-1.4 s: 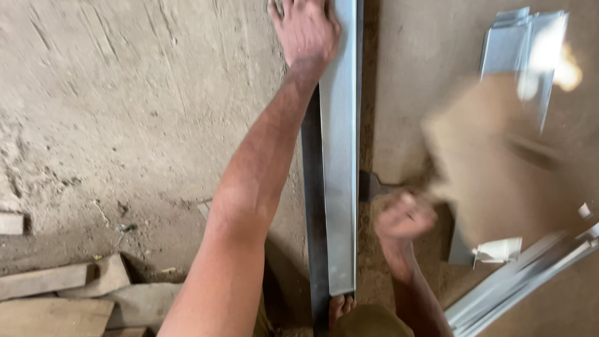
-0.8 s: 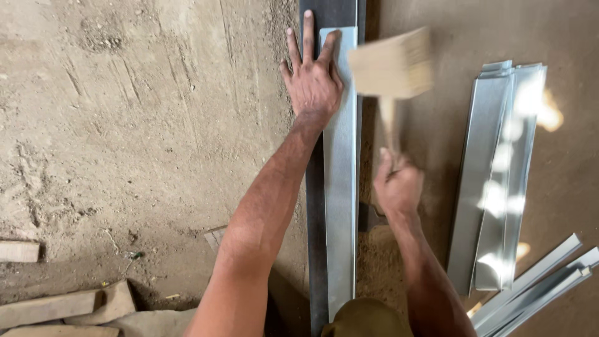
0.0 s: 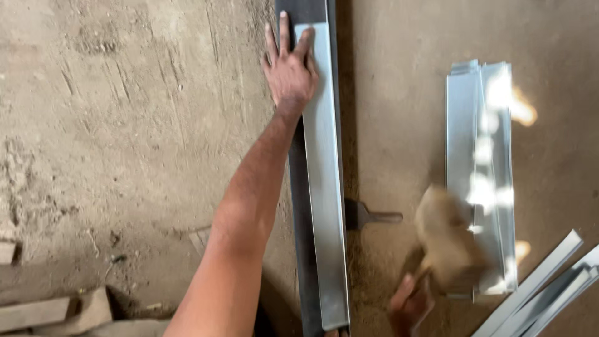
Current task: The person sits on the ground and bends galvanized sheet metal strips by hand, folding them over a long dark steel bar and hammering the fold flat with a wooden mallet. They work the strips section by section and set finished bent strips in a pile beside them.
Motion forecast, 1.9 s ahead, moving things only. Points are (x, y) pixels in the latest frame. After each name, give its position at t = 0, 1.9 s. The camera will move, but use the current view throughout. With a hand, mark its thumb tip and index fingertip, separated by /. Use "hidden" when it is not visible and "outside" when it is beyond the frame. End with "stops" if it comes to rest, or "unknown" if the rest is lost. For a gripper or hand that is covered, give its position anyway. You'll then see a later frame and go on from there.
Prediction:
wooden mallet: (447, 243) outside
galvanized sheet metal strip: (324, 178) (326, 244)
left hand: (309, 49)/(313, 24) (326, 191)/(317, 170)
right hand: (408, 265)/(403, 269) outside

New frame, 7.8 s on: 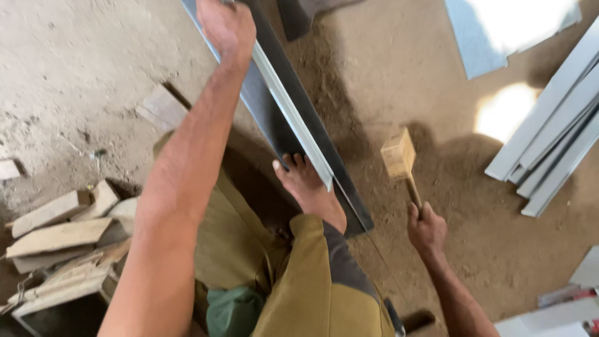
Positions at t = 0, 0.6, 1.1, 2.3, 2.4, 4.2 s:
galvanized sheet metal strip: (278, 92) (263, 79) (265, 76) hidden hidden hidden
wide-blade steel chisel: (309, 9) (317, 12) (320, 24) (355, 171) (359, 167) (345, 174)
left hand: (230, 4)/outside (226, 16)/outside (232, 16)/outside unknown
right hand: (406, 203)/(414, 213) (348, 26)/outside (335, 30)/(347, 4) (356, 157)/(361, 170) (357, 160)/(363, 177) (351, 172)/(356, 182)

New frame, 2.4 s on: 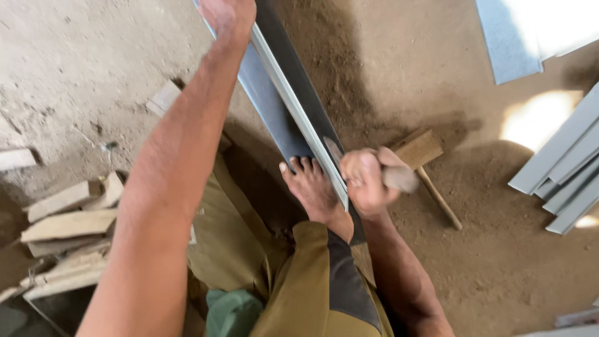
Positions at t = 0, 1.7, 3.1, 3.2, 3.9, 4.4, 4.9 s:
galvanized sheet metal strip: hidden hidden hidden (294, 101) (301, 117) stops
wide-blade steel chisel: (365, 168) (349, 176) (354, 182) (338, 151) (333, 148) (330, 104) (310, 49)
right hand: (364, 161)/(370, 179) (357, 173)/(362, 184) (346, 169)/(352, 185) (337, 145)/(344, 162) (324, 135)/(332, 150) (325, 93)/(330, 111) (308, 22)/(316, 39)

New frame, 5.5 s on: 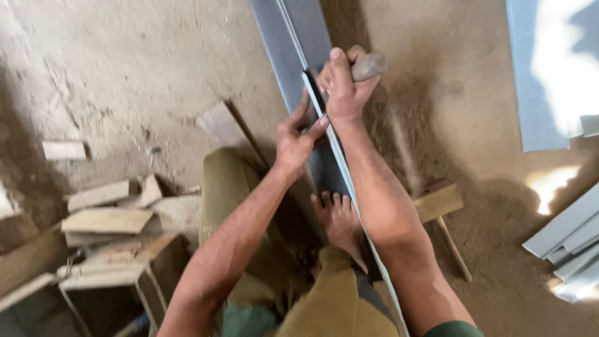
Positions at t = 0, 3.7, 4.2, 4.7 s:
wooden mallet: (437, 208) (440, 93) (410, 32) (389, 31)
galvanized sheet metal strip: (348, 183) hidden (342, 71) (343, 71)
wide-blade steel chisel: (344, 75) (375, 55) stops
right hand: (356, 47)/(362, 64) (402, 171)/(401, 185) (391, 126)/(393, 146) (395, 109)/(396, 133)

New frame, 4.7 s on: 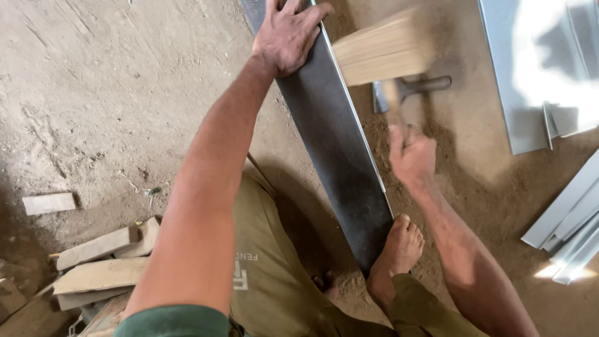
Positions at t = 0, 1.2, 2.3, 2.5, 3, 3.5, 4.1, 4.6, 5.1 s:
wooden mallet: (386, 58) (394, 134) (368, 21) outside outside outside outside (418, 29) (418, 29)
galvanized sheet metal strip: (349, 97) hidden (347, 88) (346, 83) (344, 82) (341, 81) (348, 98) (371, 40) (308, 35)
right hand: (406, 130)/(406, 151) (414, 193)/(413, 208) (394, 88)/(390, 111) (458, 82)/(441, 108) (386, 56)/(389, 89) outside/(398, 29) (379, 53)/(384, 76) (423, 188)/(425, 176) (354, 159)/(366, 125)

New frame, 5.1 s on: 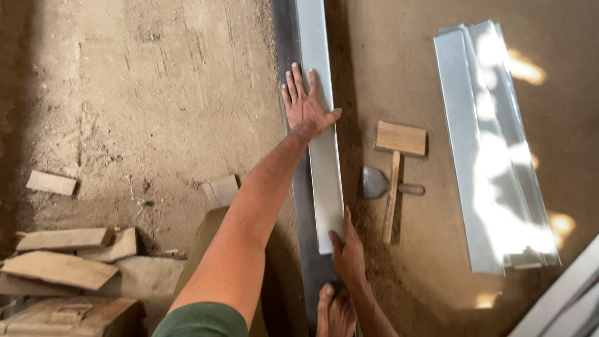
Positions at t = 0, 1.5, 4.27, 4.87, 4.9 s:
wooden mallet: (400, 146) outside (398, 247) (399, 263) (396, 263)
galvanized sheet metal strip: (321, 126) (315, 90) (333, 210) (326, 174) (325, 170)
left hand: (339, 112)/(309, 67) (305, 7)/outside (346, 184)/(332, 153) (342, 232)/(334, 207) (337, 239)/(331, 216)
right hand: (332, 229)/(348, 204) (350, 31)/(351, 26) (391, 301)/(387, 292) (393, 298)/(409, 286) (389, 292)/(405, 279)

